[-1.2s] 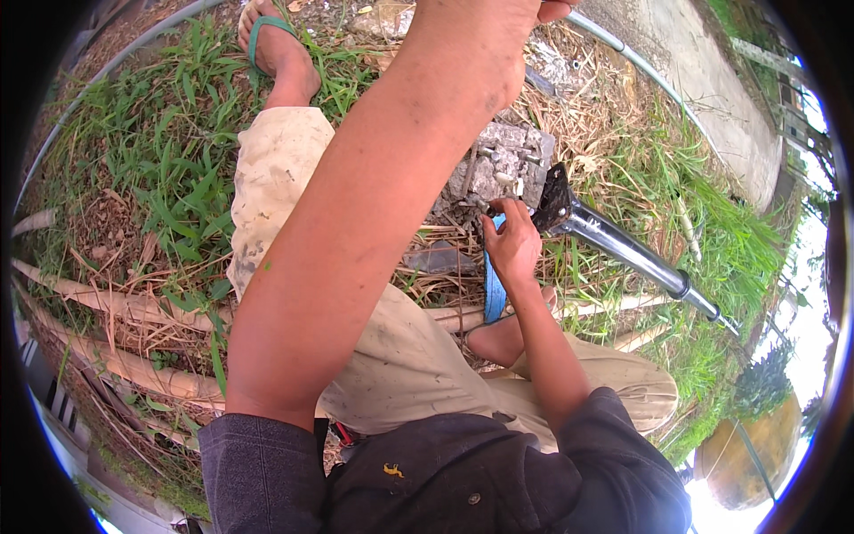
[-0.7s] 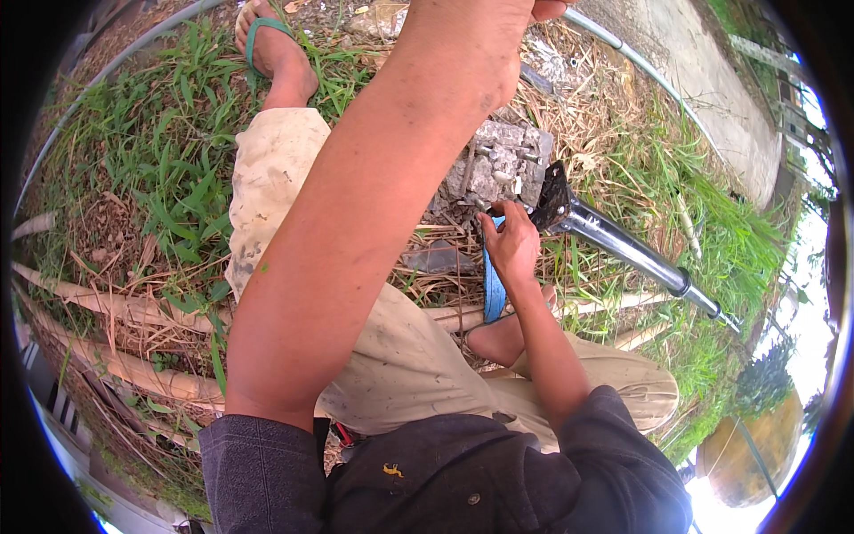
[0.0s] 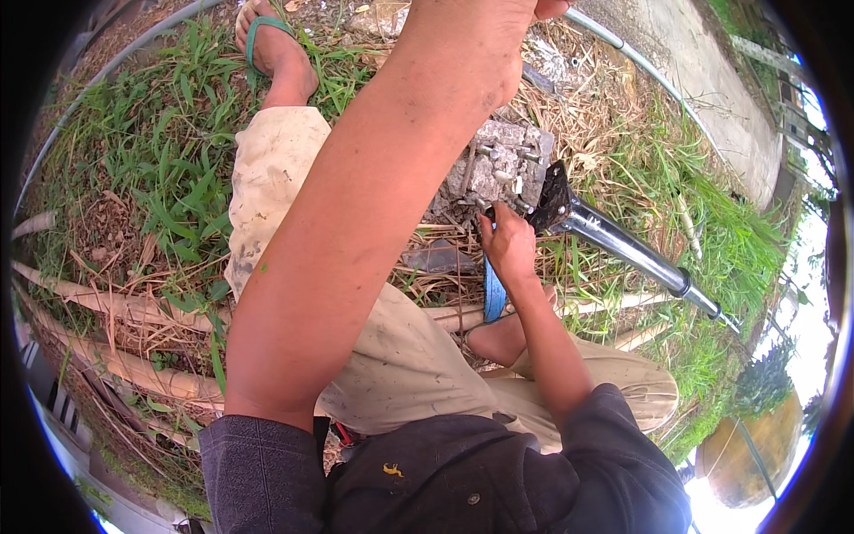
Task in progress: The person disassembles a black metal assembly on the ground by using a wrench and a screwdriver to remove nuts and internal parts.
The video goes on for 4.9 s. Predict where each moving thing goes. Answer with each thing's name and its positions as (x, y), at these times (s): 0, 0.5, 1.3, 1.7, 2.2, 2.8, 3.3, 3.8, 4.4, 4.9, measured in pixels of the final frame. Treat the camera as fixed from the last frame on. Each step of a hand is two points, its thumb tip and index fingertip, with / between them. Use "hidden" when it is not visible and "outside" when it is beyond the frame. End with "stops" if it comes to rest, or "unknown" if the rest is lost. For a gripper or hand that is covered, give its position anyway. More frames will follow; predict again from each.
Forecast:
small metal nut: hidden hidden hidden hidden hidden hidden (413, 184) (491, 212) stops
right hand: (481, 214)/(497, 219) (485, 202)/(496, 225) (482, 206)/(498, 222) (481, 214)/(498, 219) (423, 203)/(433, 193) (346, 185)/(342, 180) (408, 191)/(418, 181) (493, 209)/(493, 203) (481, 217)/(490, 201) (479, 213)/(492, 205)

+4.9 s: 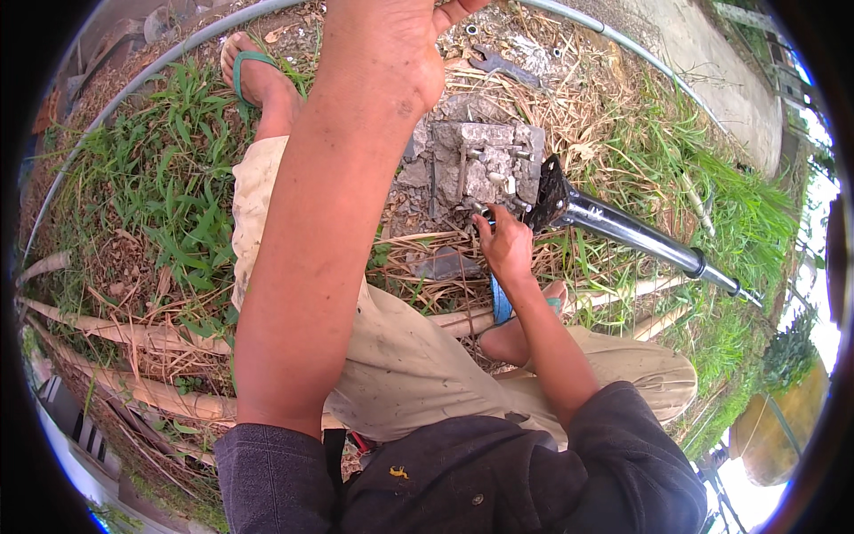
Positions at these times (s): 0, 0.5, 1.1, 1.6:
right hand: (477, 217)/(490, 207) (477, 215)/(496, 223) stops

